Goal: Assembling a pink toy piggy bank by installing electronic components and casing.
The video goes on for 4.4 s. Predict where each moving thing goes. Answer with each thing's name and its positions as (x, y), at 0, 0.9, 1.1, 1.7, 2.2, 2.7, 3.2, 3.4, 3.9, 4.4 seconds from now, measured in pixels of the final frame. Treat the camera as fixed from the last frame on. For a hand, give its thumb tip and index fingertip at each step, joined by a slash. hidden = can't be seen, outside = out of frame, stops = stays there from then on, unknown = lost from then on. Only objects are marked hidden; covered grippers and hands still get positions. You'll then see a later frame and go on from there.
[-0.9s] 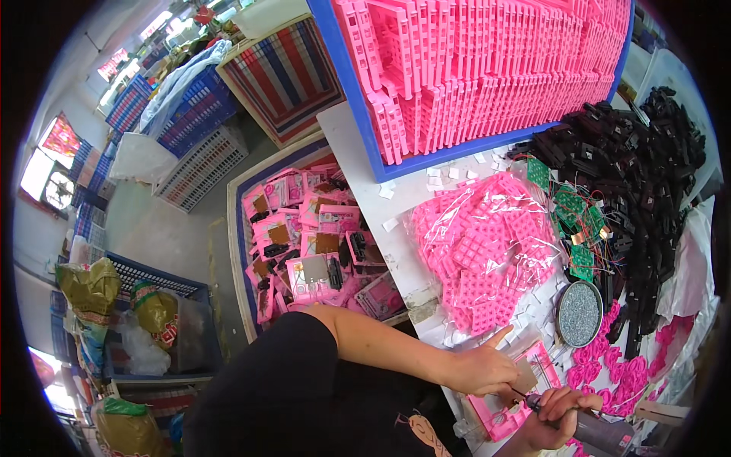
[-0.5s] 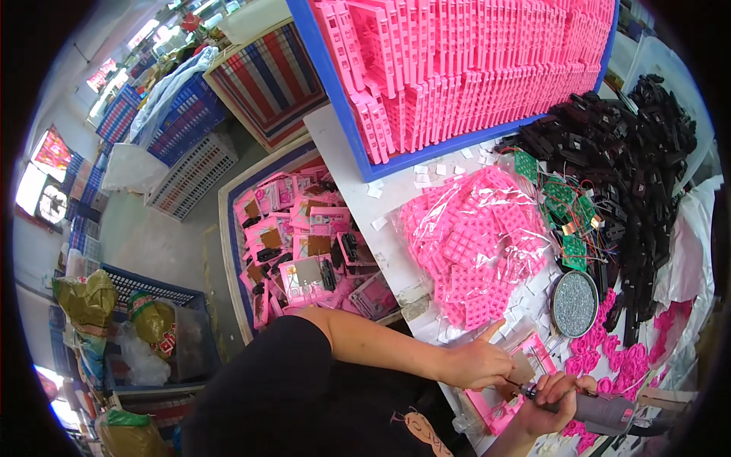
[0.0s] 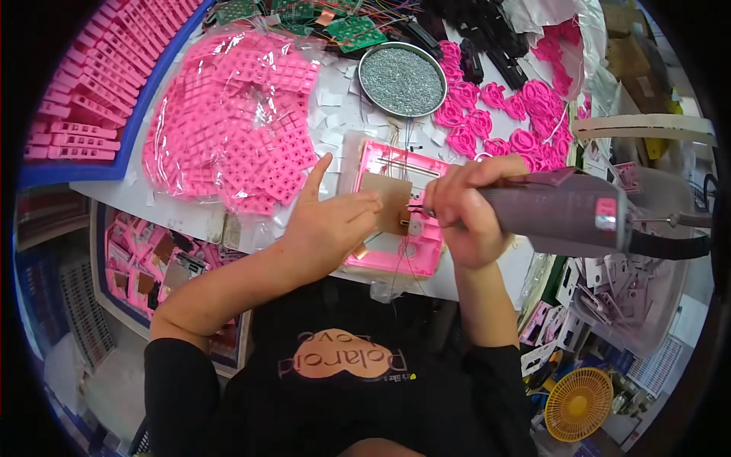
gray electric screwdriver: (537, 211) (529, 205) (535, 216) (546, 238) (524, 206) (515, 191) (549, 244) (563, 246) (562, 252) (531, 226)
left hand: (367, 227)/(370, 218) (372, 230)/(373, 219) (398, 227)/(393, 215) (393, 229)/(384, 223) (362, 223)/(366, 217) (373, 225)/(375, 214) (401, 227)/(395, 215) (403, 221)/(397, 207) (394, 222)/(403, 210) (390, 73)/(385, 70)
right hand: (465, 191)/(481, 170) (454, 194)/(472, 159) (478, 209)/(487, 167) (490, 235)/(501, 191) (437, 183)/(457, 164) (431, 200)/(453, 164) (500, 255)/(511, 207) (537, 257)/(545, 208) (518, 264)/(532, 215) (459, 220)/(470, 179)

